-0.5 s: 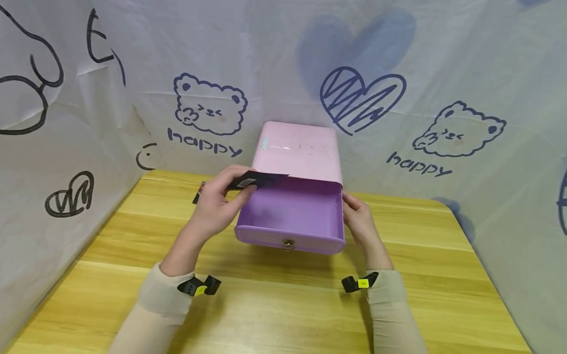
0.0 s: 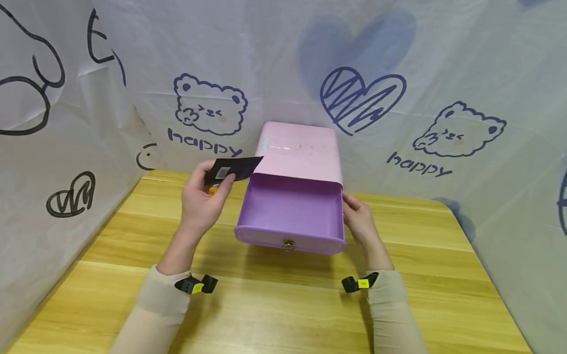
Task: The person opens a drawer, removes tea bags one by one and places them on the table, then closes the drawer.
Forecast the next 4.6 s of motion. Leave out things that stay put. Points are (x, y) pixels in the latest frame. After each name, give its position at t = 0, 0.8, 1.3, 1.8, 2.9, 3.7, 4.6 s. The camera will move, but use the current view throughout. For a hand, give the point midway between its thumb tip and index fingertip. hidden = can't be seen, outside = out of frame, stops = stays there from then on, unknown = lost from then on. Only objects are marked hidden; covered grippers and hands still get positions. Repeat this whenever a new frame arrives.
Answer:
red and black tea bag: (232, 169) (221, 170) (229, 174) (237, 181) (234, 190) stops
left hand: (231, 172) (222, 172) (228, 175) (235, 182) (253, 199) stops

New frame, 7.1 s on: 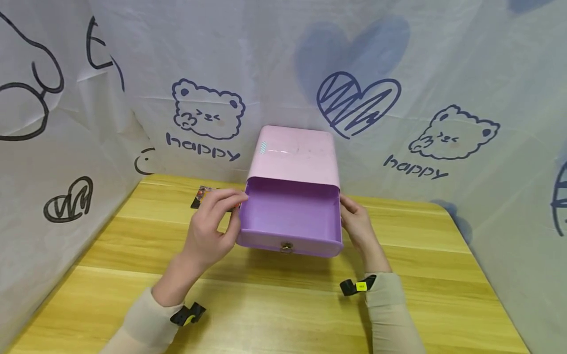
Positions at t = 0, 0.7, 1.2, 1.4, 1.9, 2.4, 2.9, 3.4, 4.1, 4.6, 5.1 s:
purple drawer: (289, 218) (289, 218) (289, 218) (289, 218) (289, 218) (289, 218) (289, 219) (289, 219) (289, 216) (290, 212) (291, 206)
left hand: (242, 202) (264, 235) (282, 254) (285, 257) (289, 255) (291, 254) (290, 256) (289, 253) (289, 247) (290, 239) (294, 231)

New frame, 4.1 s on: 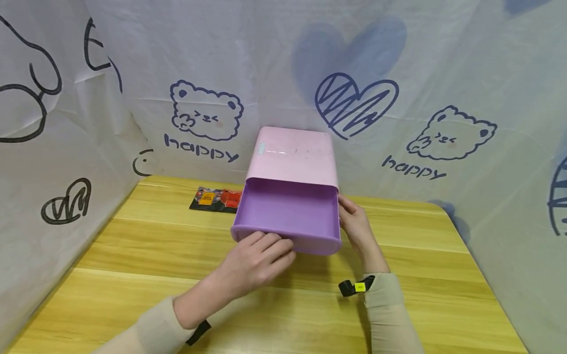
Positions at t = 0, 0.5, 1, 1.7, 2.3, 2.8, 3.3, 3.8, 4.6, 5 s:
purple drawer: (287, 217) (288, 212) (289, 207) (291, 199) (291, 193) stops
left hand: (288, 248) (289, 240) (292, 232) (294, 217) (295, 205) (296, 198) (294, 202) (293, 208) (291, 221) (290, 221)

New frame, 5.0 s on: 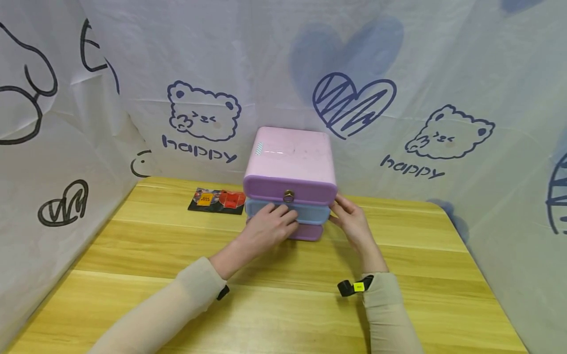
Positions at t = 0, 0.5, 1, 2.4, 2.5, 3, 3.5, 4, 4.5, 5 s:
light blue drawer: (292, 213) (292, 213) (292, 213) (289, 218) (288, 219) (287, 223) (287, 226) (288, 233) stops
left hand: (289, 222) (288, 222) (285, 221) (288, 229) (288, 230) (289, 238) (288, 244) (289, 256) (288, 268) (289, 271)

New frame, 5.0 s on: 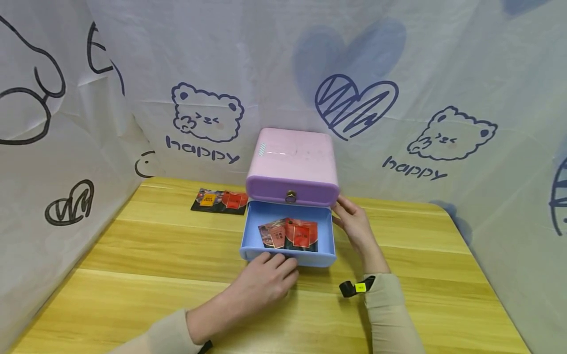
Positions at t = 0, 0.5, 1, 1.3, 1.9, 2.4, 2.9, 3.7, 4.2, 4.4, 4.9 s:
red and black tea bag: (301, 235) (301, 235) (301, 235) (301, 235) (304, 236) (304, 236) (305, 232) (301, 226) (298, 226) (296, 225) (287, 224)
left hand: (291, 271) (296, 265) (302, 232) (303, 232) (299, 237) (298, 238) (299, 235) (296, 226) (293, 224) (292, 225) (283, 224)

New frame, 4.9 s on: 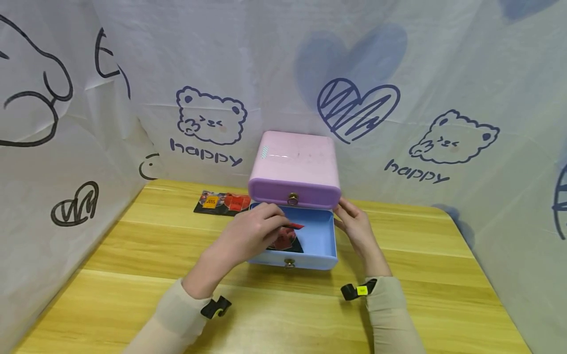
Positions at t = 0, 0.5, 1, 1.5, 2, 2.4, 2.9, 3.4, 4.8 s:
red and black tea bag: (291, 226) (274, 221) (248, 210) (229, 206) (214, 211) (207, 217) (204, 222) stops
left hand: (285, 227) (264, 223) (239, 215) (218, 211) (210, 214) (206, 215) (202, 218) (203, 223) (202, 227)

